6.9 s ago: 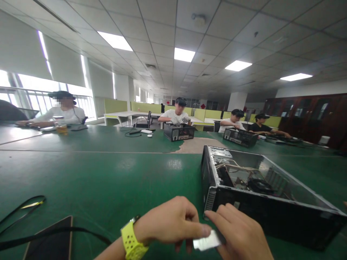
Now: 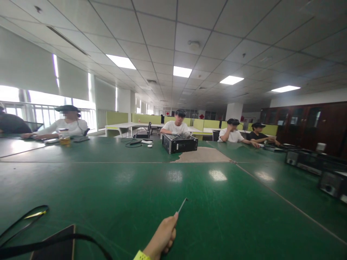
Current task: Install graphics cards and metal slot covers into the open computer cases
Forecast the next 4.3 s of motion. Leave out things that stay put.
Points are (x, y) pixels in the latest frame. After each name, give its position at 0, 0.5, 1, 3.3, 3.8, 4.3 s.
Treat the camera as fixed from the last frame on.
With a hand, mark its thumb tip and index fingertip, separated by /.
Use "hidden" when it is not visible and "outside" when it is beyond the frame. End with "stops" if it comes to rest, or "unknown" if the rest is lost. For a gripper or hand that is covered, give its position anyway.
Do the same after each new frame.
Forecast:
metal slot cover: (182, 207) (147, 209) (131, 214) hidden hidden (147, 200)
black computer case with teal fan: (334, 184) (334, 184) (334, 184) (210, 215) (205, 214) (210, 216)
left hand: (179, 210)/(176, 227) (142, 219)/(140, 233) (136, 224)/(130, 241) unknown

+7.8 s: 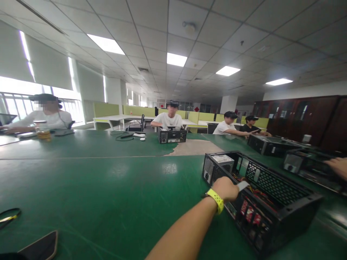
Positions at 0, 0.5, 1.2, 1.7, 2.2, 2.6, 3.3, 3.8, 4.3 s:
metal slot cover: (242, 186) (218, 207) (201, 193) (245, 177) (264, 216) hidden hidden hidden hidden
black mesh computer case with white-label power supply: (258, 196) (255, 192) (251, 186) (261, 189) (201, 227) (203, 225) (203, 239) (201, 213) (164, 162)
red graphics card: hidden (252, 202) (252, 202) (252, 202) (252, 202) (229, 259) (252, 240) (212, 198) hidden
left hand: (239, 189)/(234, 193) (214, 208)/(205, 220) (198, 201)/(197, 215) (237, 185)/(235, 197) (234, 200)/(226, 218) (208, 179)/(206, 181) (234, 239)/(210, 217) (194, 209)/(176, 211) (160, 135)/(152, 147)

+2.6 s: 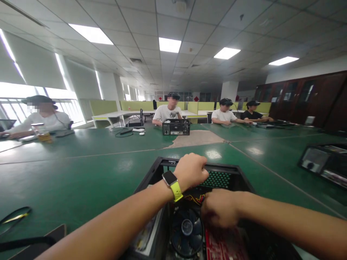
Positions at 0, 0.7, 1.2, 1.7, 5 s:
black mesh computer case with white-label power supply: (198, 213) (193, 228) (186, 209) (152, 158) (159, 190)
red graphics card: (223, 242) (244, 226) (202, 190) hidden (185, 183)
left hand: (202, 170)/(200, 172) (225, 227)/(203, 207) (182, 202)/(165, 204) (148, 130)/(141, 143) (161, 186)/(154, 189)
right hand: (215, 217)/(212, 220) outside (219, 186)/(227, 184) (186, 153)/(199, 156) unknown

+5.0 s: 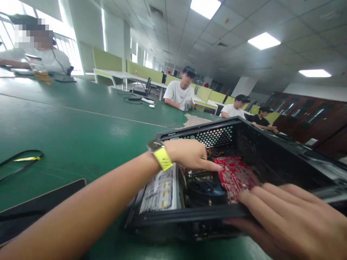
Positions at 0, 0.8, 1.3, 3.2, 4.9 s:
metal slot cover: hidden hidden (250, 149) (195, 175) (206, 151)
black mesh computer case with white-label power supply: (222, 181) (186, 119) (275, 130) stops
black mesh computer case with yellow-label power supply: (260, 172) (260, 172) (266, 169) (207, 209) (211, 211)
left hand: (217, 175)/(197, 173) (203, 122)/(205, 125) (243, 136)/(241, 143) (194, 191)/(178, 215) (242, 178)/(232, 169)

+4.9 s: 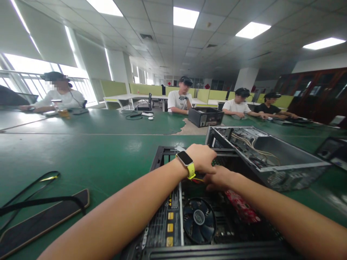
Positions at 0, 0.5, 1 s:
black mesh computer case with yellow-label power supply: (206, 209) (210, 206) (194, 182)
right hand: (207, 190)/(208, 187) (215, 201)/(212, 194) (184, 206)/(186, 190)

